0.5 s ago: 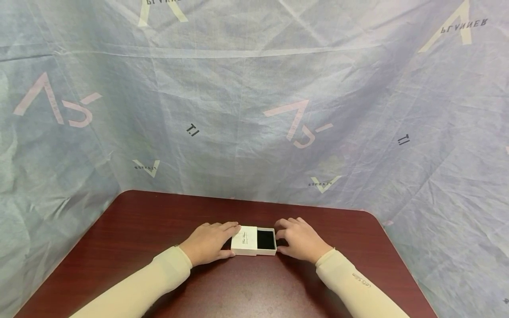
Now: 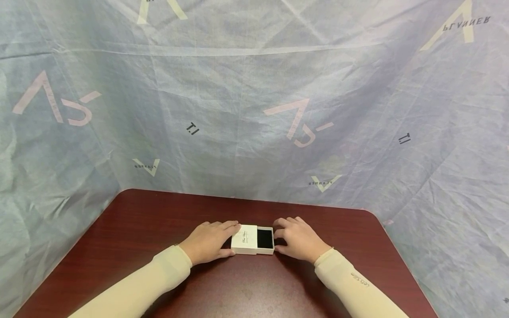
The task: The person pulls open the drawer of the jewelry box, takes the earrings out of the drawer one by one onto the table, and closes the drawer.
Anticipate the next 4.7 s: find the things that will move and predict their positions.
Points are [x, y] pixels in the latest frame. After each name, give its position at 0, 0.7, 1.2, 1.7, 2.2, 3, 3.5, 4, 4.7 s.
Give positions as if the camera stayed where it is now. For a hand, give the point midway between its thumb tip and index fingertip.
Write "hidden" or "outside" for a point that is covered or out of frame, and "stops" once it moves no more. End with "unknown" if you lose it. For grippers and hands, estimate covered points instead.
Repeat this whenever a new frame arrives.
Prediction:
right hand: [276, 245] [274, 245] [274, 243] [272, 241] [271, 241] [268, 242] [266, 241] [264, 242] [259, 241]

